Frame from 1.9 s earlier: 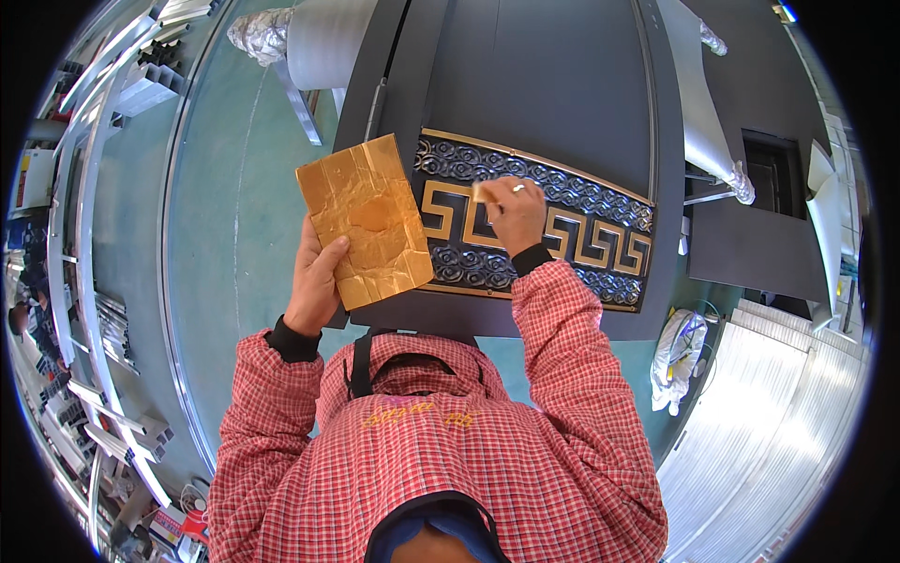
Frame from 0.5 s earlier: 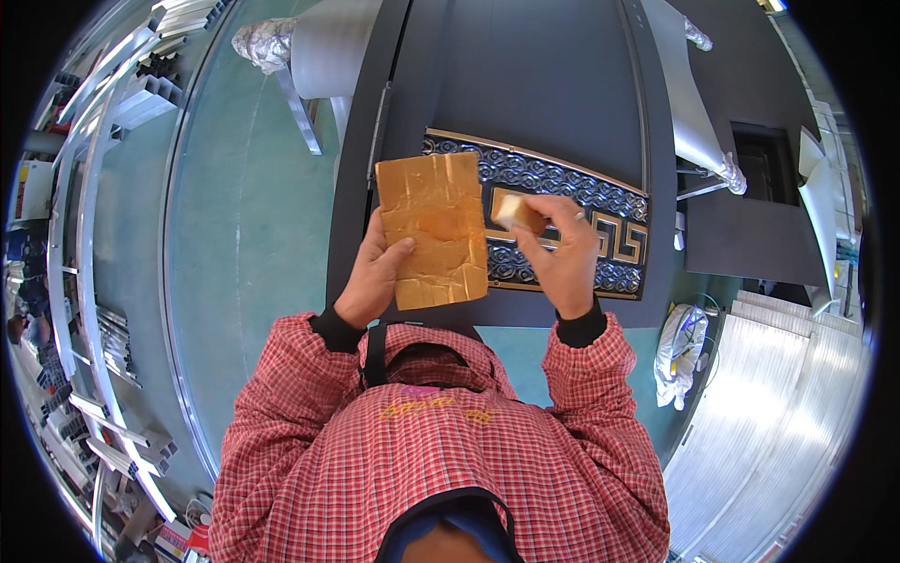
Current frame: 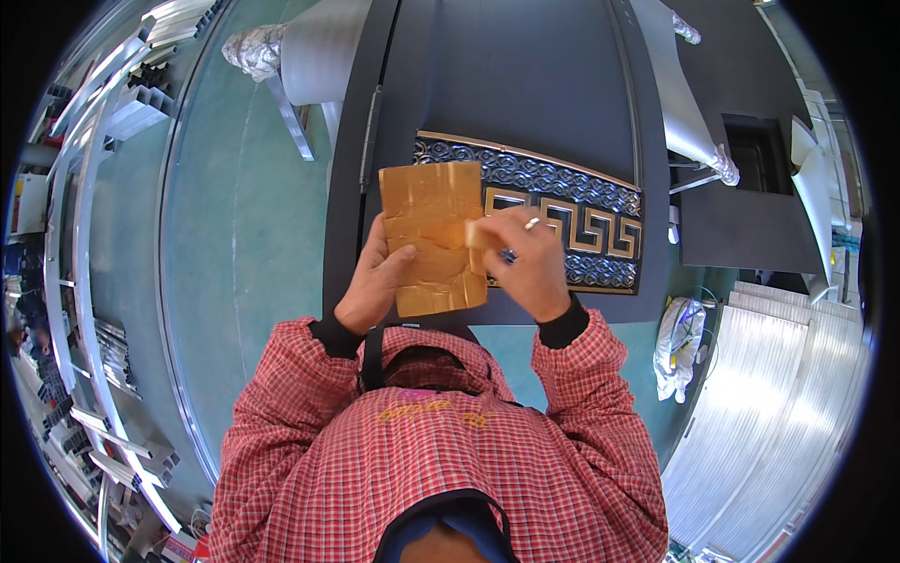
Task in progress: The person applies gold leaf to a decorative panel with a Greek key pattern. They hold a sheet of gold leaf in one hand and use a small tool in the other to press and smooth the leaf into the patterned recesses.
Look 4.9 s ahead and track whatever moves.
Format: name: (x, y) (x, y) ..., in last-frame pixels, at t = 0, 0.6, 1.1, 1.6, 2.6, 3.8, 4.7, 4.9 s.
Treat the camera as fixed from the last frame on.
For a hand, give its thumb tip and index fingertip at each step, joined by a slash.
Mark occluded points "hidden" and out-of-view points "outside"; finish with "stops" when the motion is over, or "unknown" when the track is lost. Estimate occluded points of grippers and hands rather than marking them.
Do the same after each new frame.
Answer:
gold-coated rectangular sheet: (433, 238) (391, 213) (397, 204) (401, 205) (408, 206) hidden (439, 212) (435, 212)
small sponge applicator: (480, 235) (500, 194) (515, 198) (544, 200) (535, 208) (502, 232) (522, 241) (565, 245)
left hand: (411, 246)/(406, 206) (370, 226)/(362, 190) (376, 215)/(367, 182) unknown
right hand: (492, 247)/(484, 225) (505, 199)/(503, 188) (519, 202)/(518, 192) (545, 206)/(548, 192) (538, 215)/(542, 204) (510, 245)/(509, 225) (532, 250)/(533, 238) (566, 252)/(568, 241)

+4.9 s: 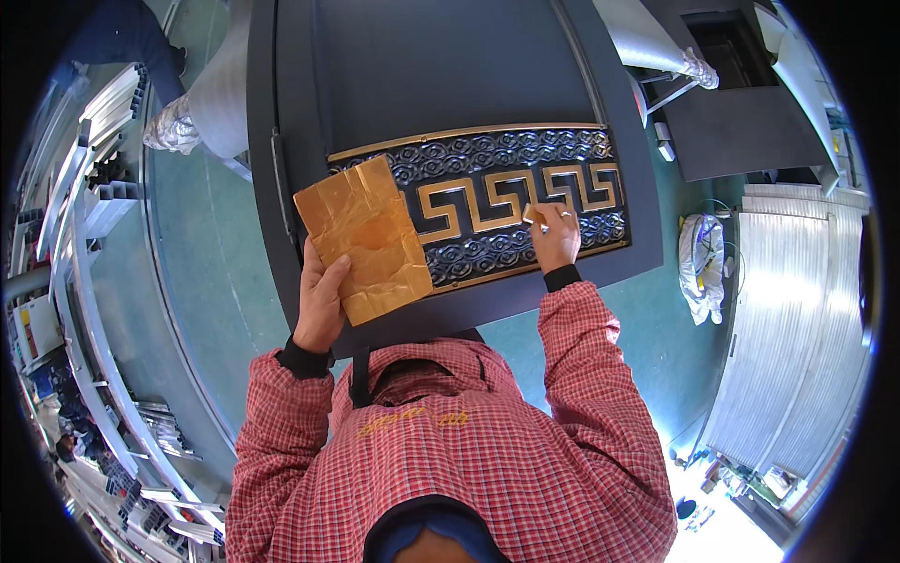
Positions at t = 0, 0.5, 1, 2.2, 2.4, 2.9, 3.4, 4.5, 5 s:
gold-coated rectangular sheet: (364, 239) (379, 246) (405, 272) (379, 241) (375, 236) (385, 233) (397, 236) (419, 222) (400, 221)
small sponge applicator: (533, 214) (537, 208) (473, 273) (493, 199) (500, 198) (522, 191) (515, 205) (534, 165) (527, 171)
left hand: (344, 257)/(331, 219) (360, 265)/(348, 224) (387, 287)/(378, 246) unknown
right hand: (537, 221)/(534, 209) (541, 216)/(547, 198) (476, 281)/(473, 260) (497, 204)/(495, 189) (507, 204)/(504, 190) (524, 196)/(523, 184) (518, 211)/(521, 197) (540, 174)/(538, 157) (532, 174)/(527, 164)

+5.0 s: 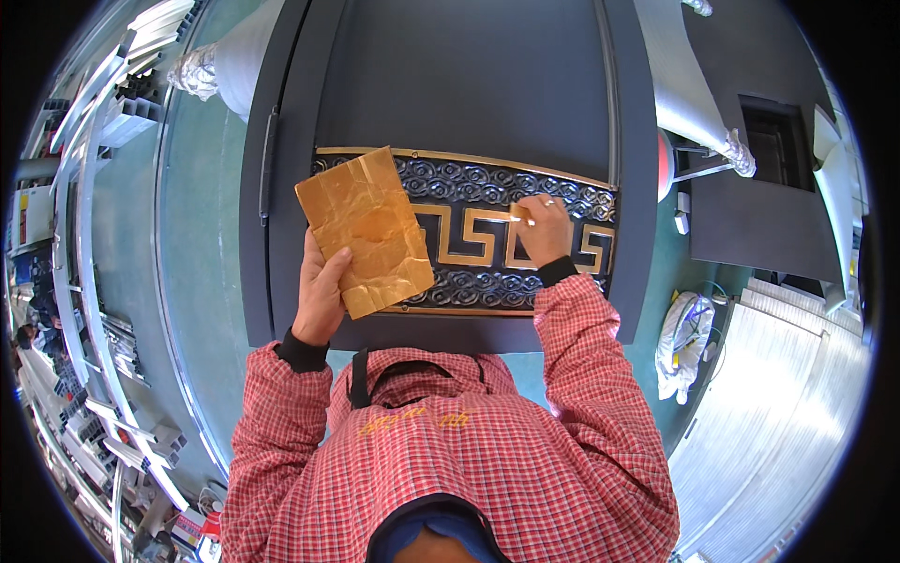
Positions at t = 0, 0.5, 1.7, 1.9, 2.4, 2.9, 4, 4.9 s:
gold-coated rectangular sheet: (366, 232) (370, 232) (394, 232) (424, 242) (419, 236) (410, 232) (429, 235) (449, 237)
small sponge applicator: (519, 213) (533, 214) (519, 273) (536, 253) (559, 265) (561, 269) (545, 256) (561, 234)
left hand: (345, 249)/(335, 212) (350, 249)/(341, 211) (374, 247)/(367, 208) (399, 253)/(393, 213) (398, 249)/(394, 212) (388, 244)/(382, 206) (407, 247)/(401, 208) (426, 248)/(422, 209)
right hand: (523, 217)/(520, 205) (535, 220)/(536, 207) (521, 275)/(526, 260) (533, 266)/(545, 249) (553, 274)/(558, 258) (557, 274)/(560, 261) (549, 263)/(555, 253) (558, 243)/(566, 228)

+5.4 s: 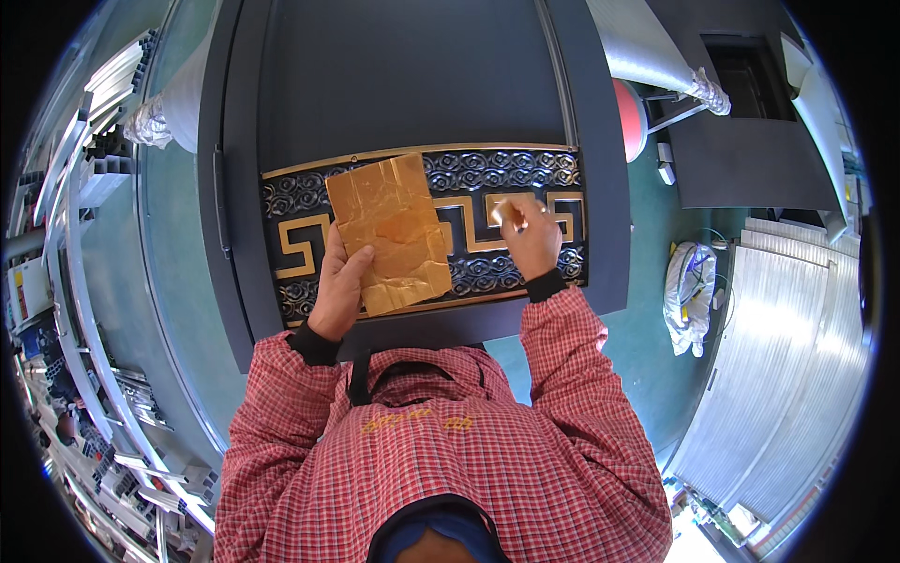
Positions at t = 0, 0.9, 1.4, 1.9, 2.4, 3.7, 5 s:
gold-coated rectangular sheet: (390, 234) (386, 234) (399, 244) (414, 255) (379, 259) (404, 273) (445, 261)
small sponge applicator: (505, 214) (504, 218) (524, 220) (442, 254) (520, 191) (534, 225) (567, 228)
right hand: (507, 219)/(510, 207) (508, 229)/(508, 215) (526, 226)/(526, 213) (463, 262)/(457, 240) (520, 206)/(517, 188) (533, 220)/(538, 210) (569, 237)/(571, 222)

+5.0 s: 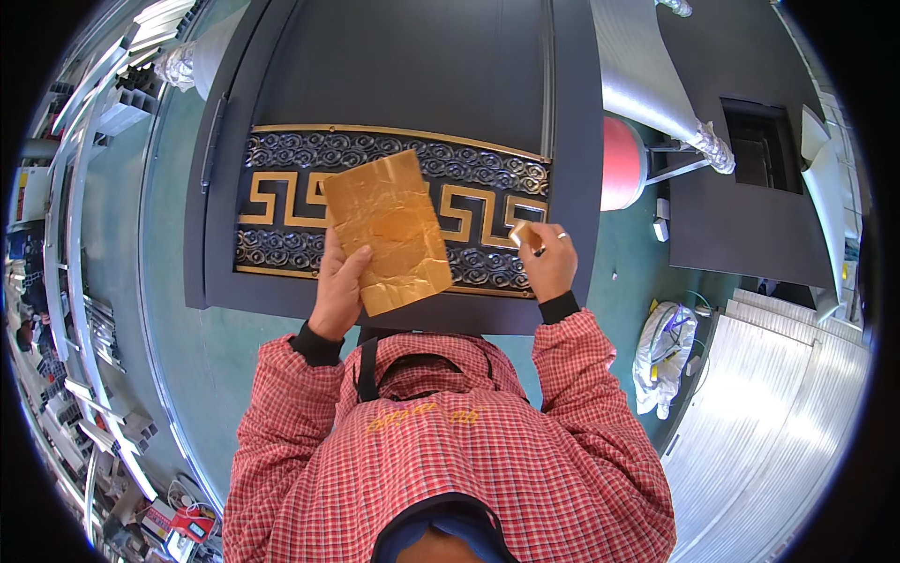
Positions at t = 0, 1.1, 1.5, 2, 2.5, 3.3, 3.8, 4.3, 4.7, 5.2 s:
gold-coated rectangular sheet: (387, 232) (388, 214) (398, 207) (414, 211) (415, 214) (394, 195) stops
small sponge applicator: (525, 235) (514, 209) (515, 209) (520, 230) (496, 231) (525, 208) (514, 237) (534, 230) (532, 240) (532, 252)
left hand: (367, 247)/(356, 210) (367, 225)/(364, 194) (376, 216)/(372, 186) (391, 221)/(387, 187) (395, 222)/(391, 189) (372, 203)/(371, 175) (373, 204)/(370, 174) (378, 205)/(377, 175) (377, 202)/(375, 173) (371, 204)/(369, 175)
right hand: (525, 245)/(529, 229) (515, 215)/(521, 208) (517, 215)/(521, 208) (518, 235)/(523, 222) (503, 240)/(508, 221) (530, 217)/(539, 203) (515, 239)/(522, 225) (534, 239)/(543, 231) (533, 249)/(542, 242) (528, 260)/(530, 247)

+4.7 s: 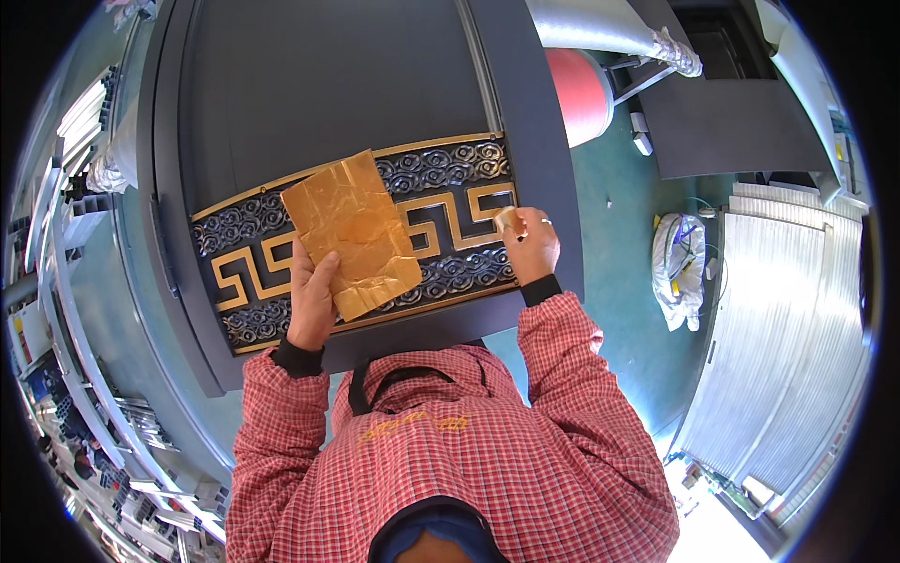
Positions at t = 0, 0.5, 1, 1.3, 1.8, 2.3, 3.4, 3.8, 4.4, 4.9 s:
gold-coated rectangular sheet: (352, 235) (346, 238) (332, 255) (354, 283) (256, 328) (185, 351) (178, 332) (180, 328) (177, 323) (181, 313)
small sponge applicator: (508, 221) (511, 234) (495, 224) (367, 290) (320, 251) (240, 226) (248, 213) (230, 217) (238, 224) (284, 205)
left hand: (332, 254)/(320, 221) (327, 259)/(315, 226) (312, 277)/(298, 242) (336, 303)/(317, 264) (253, 350)/(227, 325) (181, 370)/(169, 351) (172, 351)/(161, 332) (174, 349)/(163, 330) (170, 343)/(160, 323) (174, 333)/(164, 312)
right hand: (511, 230)/(518, 220) (509, 243)/(507, 230) (499, 238)/(503, 216) (390, 290)/(372, 276) (331, 255)/(311, 240) (250, 224)/(240, 217) (259, 213)/(247, 204) (243, 218)/(229, 210) (250, 225)/(235, 214) (300, 206)/(289, 195)

